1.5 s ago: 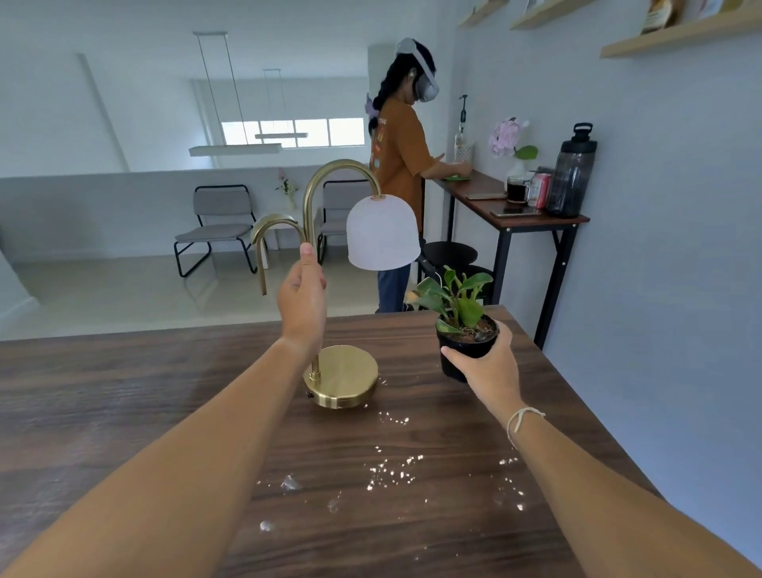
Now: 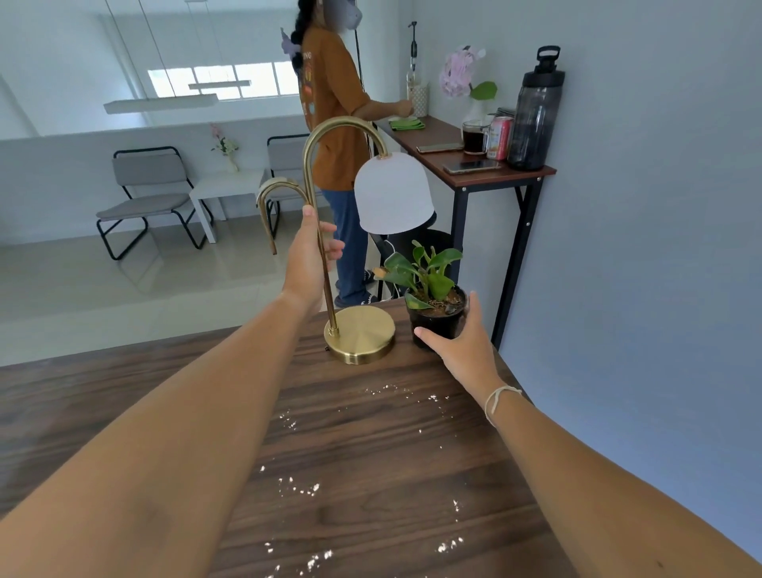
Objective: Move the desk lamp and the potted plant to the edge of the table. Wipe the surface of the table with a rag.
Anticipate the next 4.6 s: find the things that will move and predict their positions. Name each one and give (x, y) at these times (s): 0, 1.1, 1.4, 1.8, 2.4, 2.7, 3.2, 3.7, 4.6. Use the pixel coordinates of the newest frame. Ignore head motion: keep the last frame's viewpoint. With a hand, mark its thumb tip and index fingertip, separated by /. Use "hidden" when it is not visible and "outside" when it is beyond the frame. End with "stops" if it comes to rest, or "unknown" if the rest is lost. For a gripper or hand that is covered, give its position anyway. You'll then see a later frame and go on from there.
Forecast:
dark gray rag: hidden outside outside outside (198, 470) (137, 504) outside outside outside
left hand: (308, 209)/(343, 229) outside/(154, 534) outside/(82, 558) (41, 531)/(64, 482) (71, 489)/(106, 448) (61, 491)/(104, 448) (57, 493)/(102, 449) (57, 497)/(101, 451) (58, 503)/(99, 457)
right hand: (413, 327)/(466, 288) outside outside (246, 460)/(262, 427) (177, 428)/(198, 395) (110, 490)/(134, 441) outside/(54, 538) outside outside

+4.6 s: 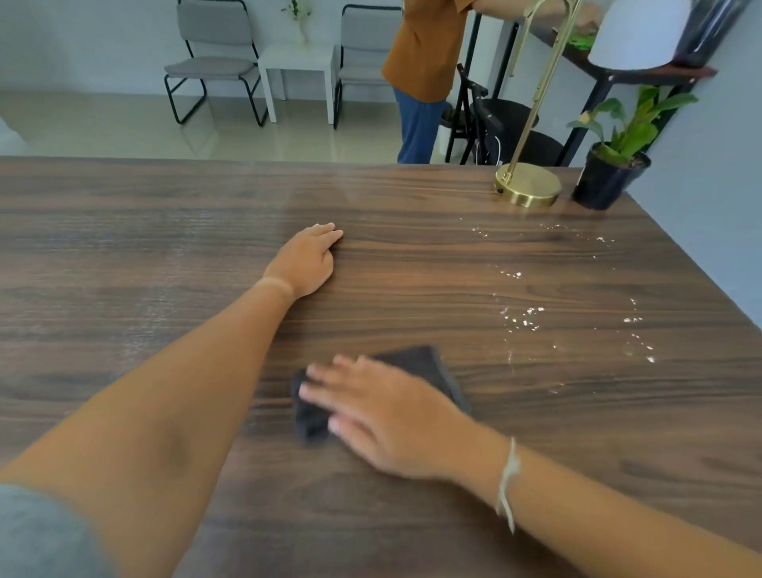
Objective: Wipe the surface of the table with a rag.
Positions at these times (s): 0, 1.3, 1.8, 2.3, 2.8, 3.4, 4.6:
dark gray rag: (381, 391) (499, 256) (508, 268) (496, 288) (606, 243) (607, 244) (563, 246)
left hand: (322, 249)/(337, 229) (396, 240)/(400, 220) (397, 241)/(401, 222) (396, 241)/(400, 224) (455, 240)/(458, 221) stops
right hand: (334, 412)/(309, 379) (465, 255)/(450, 231) (472, 268)/(458, 242) (459, 292)/(443, 262) (568, 222)/(567, 207) (568, 224)/(566, 207) (527, 234)/(520, 214)

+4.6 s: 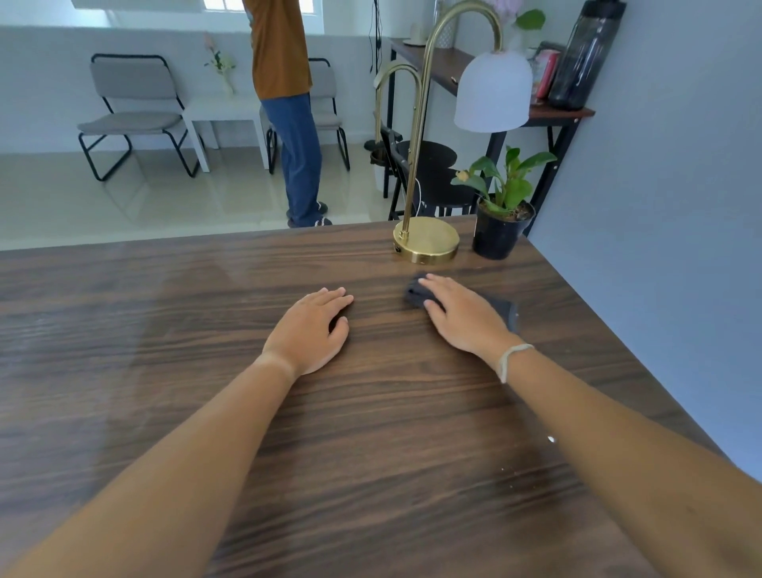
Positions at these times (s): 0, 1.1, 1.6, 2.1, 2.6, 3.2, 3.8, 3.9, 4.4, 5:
dark gray rag: (462, 307) (492, 315) (460, 378) (592, 413) (678, 440) (648, 554) outside outside outside outside
left hand: (345, 315)/(353, 290) (343, 319)/(350, 296) (343, 346)/(344, 320) (391, 427)/(387, 384) (409, 499)/(400, 444) (370, 544)/(374, 489) outside/(219, 535) outside/(213, 533) outside/(211, 533) (275, 538)/(292, 493)
right hand: (423, 299)/(418, 276) (456, 307)/(449, 284) (422, 383)/(408, 349) (542, 397)/(534, 361) (626, 427)/(606, 386) (586, 535)/(558, 475) outside/(450, 538) outside/(421, 508) outside/(334, 534) outside/(616, 522)

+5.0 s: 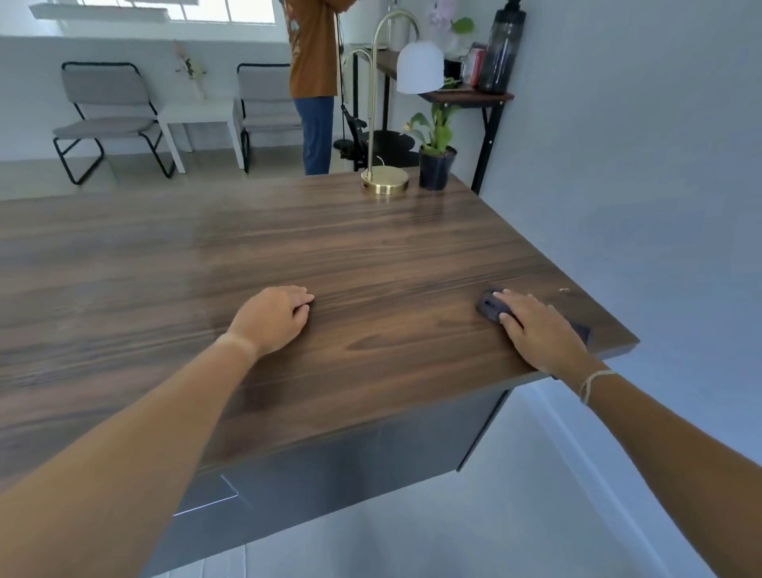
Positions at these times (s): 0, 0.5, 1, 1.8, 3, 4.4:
dark gray rag: (533, 324) (566, 294) (547, 279) (448, 221) (285, 183) (333, 302)
left hand: (304, 304)/(310, 294) (344, 297)/(347, 287) (358, 292)/(357, 279) (294, 237)/(299, 230) (243, 213)/(247, 207) (283, 236)/(289, 230)
right hand: (502, 314)/(494, 294) (539, 277)/(537, 262) (520, 265)/(512, 250) (420, 209)/(419, 200) (263, 180)/(258, 173) (356, 221)/(348, 220)

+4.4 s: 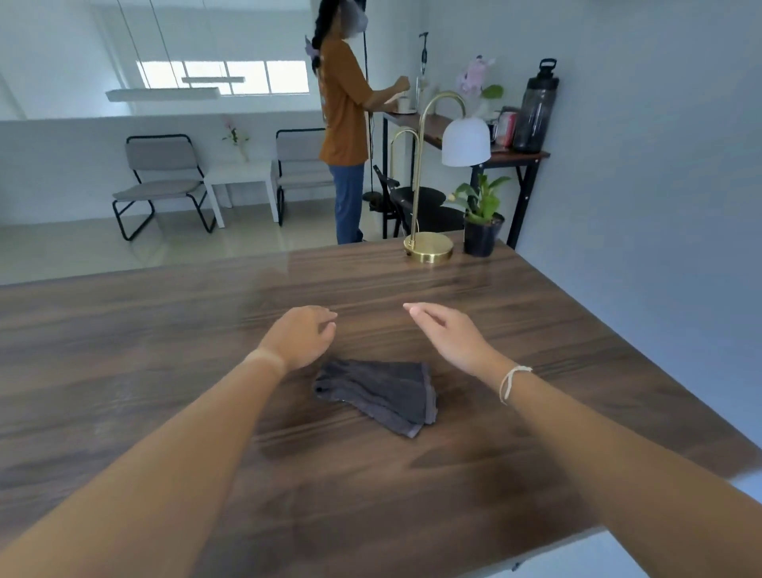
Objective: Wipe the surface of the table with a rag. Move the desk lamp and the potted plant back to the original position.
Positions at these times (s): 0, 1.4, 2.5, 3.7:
brass desk lamp with white shade: (431, 181) (428, 173) (373, 204) (378, 215)
small plant in black pot: (482, 219) (484, 218) (460, 257) (471, 260)
left hand: (331, 324)/(335, 314) (415, 192)/(424, 196) (347, 229)/(360, 232) (403, 375)/(357, 383)
right hand: (412, 311)/(401, 306) (471, 238)/(491, 224) (448, 281)/(466, 259) (500, 380)/(507, 350)

